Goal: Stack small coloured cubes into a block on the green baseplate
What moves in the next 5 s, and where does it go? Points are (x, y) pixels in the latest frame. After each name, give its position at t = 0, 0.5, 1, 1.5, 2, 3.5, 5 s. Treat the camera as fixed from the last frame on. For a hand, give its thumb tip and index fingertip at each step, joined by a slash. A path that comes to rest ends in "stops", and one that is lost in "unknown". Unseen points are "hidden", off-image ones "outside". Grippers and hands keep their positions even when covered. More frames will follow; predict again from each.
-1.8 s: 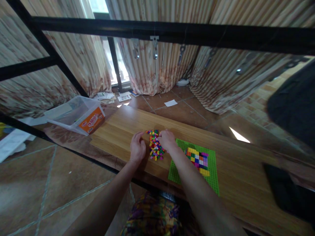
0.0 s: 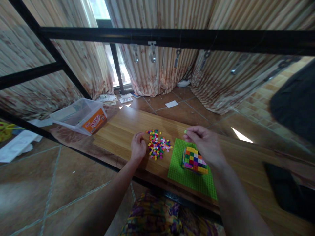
light green cube: (185, 132) (200, 146) (212, 156) (217, 158) hidden hidden hidden
left hand: (142, 141)/(146, 134) (142, 141)/(145, 135) (142, 140)/(145, 134) (142, 140)/(145, 134) (186, 143)/(191, 139) (205, 151)/(203, 154) (156, 133)/(157, 133)
right hand: (186, 131)/(186, 131) (218, 162)/(216, 159) (219, 166)/(210, 159) (217, 159)/(215, 158) (208, 156)/(204, 156) (211, 158)/(212, 155) (235, 190)/(235, 186)

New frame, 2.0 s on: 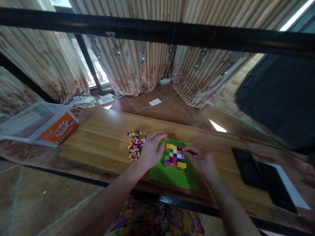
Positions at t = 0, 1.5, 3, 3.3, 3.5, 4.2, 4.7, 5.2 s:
dark green cube: hidden hidden hidden hidden (140, 142) (145, 176) (159, 188) (179, 165)
left hand: (163, 142)/(168, 137) (182, 146)/(182, 149) (135, 134)/(138, 134) (136, 134)/(138, 133) (140, 140)/(141, 138) (147, 173)/(147, 174) (144, 156)/(147, 157) (151, 159)/(155, 156)
right hand: (185, 151)/(182, 152) (188, 153)/(189, 149) (210, 179)/(210, 174) (206, 174)/(208, 171) (176, 166)/(175, 163) (147, 176)/(146, 175) (161, 189)/(161, 185) (180, 170)/(178, 165)

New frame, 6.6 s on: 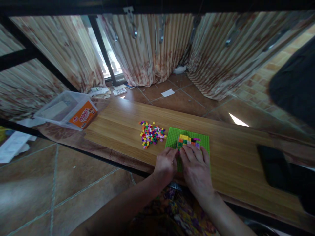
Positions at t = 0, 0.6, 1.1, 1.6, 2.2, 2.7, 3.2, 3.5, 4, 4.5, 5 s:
left hand: (174, 155)/(180, 152) (152, 152)/(155, 148) (154, 143)/(155, 143) (170, 167)/(172, 164) (185, 175)/(182, 164) (169, 162)/(170, 160) (168, 161)/(168, 160) (168, 161)/(168, 160) (168, 162)/(168, 160) (159, 154)/(161, 152) (155, 142)/(156, 142)
right hand: (184, 159)/(179, 151) (183, 162)/(181, 155) (177, 179)/(173, 173) (178, 174)/(172, 167) (190, 175)/(185, 172) (199, 141)/(195, 140) (197, 141)/(193, 141) (197, 141)/(194, 140) (205, 146)/(194, 141) (205, 150)/(193, 142) (209, 150)/(198, 140)

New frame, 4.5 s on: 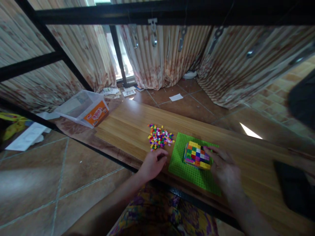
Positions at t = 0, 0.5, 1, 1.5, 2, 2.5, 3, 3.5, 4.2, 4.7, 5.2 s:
purple cube: hidden hidden (175, 151) (195, 157) (195, 157) hidden hidden hidden hidden hidden hidden
left hand: (166, 158)/(169, 157) (162, 145)/(163, 145) (174, 152)/(177, 153) (192, 157)/(195, 161) (193, 157)/(194, 163) (192, 157)/(192, 161) (162, 156)/(165, 158) (152, 154)/(152, 151) (151, 150)/(151, 149) (152, 148)/(151, 148) (151, 147)/(152, 147)
right hand: (215, 160)/(203, 149) (220, 160)/(208, 149) (215, 172)/(208, 165) (219, 177)/(212, 171) (219, 175)/(212, 169) (215, 173)/(209, 168) (194, 181)/(188, 175) (170, 151)/(166, 146) (171, 162)/(168, 162) (207, 146)/(201, 146) (201, 144)/(196, 134)

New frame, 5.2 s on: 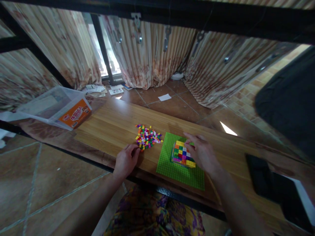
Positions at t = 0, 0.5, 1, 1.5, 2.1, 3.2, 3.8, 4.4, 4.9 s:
yellow cube: hidden hidden hidden hidden hidden hidden (150, 127) (182, 161) (187, 176)
left hand: (139, 149)/(140, 149) (138, 149)/(140, 149) (138, 149)/(140, 149) (155, 155)/(157, 151) (167, 152)/(173, 148) (145, 133)/(148, 132) (147, 132)/(149, 131) (187, 164)/(185, 160) (192, 180)/(188, 179)
right hand: (187, 144)/(182, 134) (184, 142)/(178, 137) (183, 142)/(176, 138) (207, 153)/(204, 149) (205, 164)/(203, 161) (202, 166)/(200, 162) (203, 166)/(200, 162) (183, 166)/(182, 160) (188, 183)/(186, 169)

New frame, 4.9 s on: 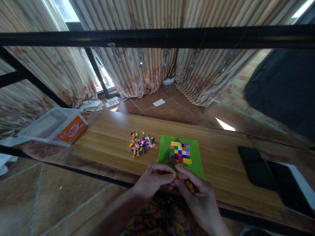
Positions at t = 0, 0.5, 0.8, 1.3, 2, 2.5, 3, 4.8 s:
yellow cube: (175, 175) (177, 174) (177, 178) (171, 170) (161, 166) (161, 165) hidden hidden
pink cube: hidden (180, 178) (184, 176) (190, 172) (182, 146) (180, 145) hidden hidden
left hand: (178, 177)/(178, 178) (180, 176)/(180, 175) (180, 179)/(181, 179) (175, 172)/(173, 171) (164, 166)/(163, 167) (163, 165)/(162, 166) (156, 164)/(156, 164) unknown
right hand: (177, 181)/(175, 168) (176, 182)/(177, 172) (177, 184)/(176, 180) (190, 176)/(189, 172) (183, 143)/(182, 143) (181, 143)/(181, 143) (180, 143)/(179, 146) (152, 148)/(149, 149)

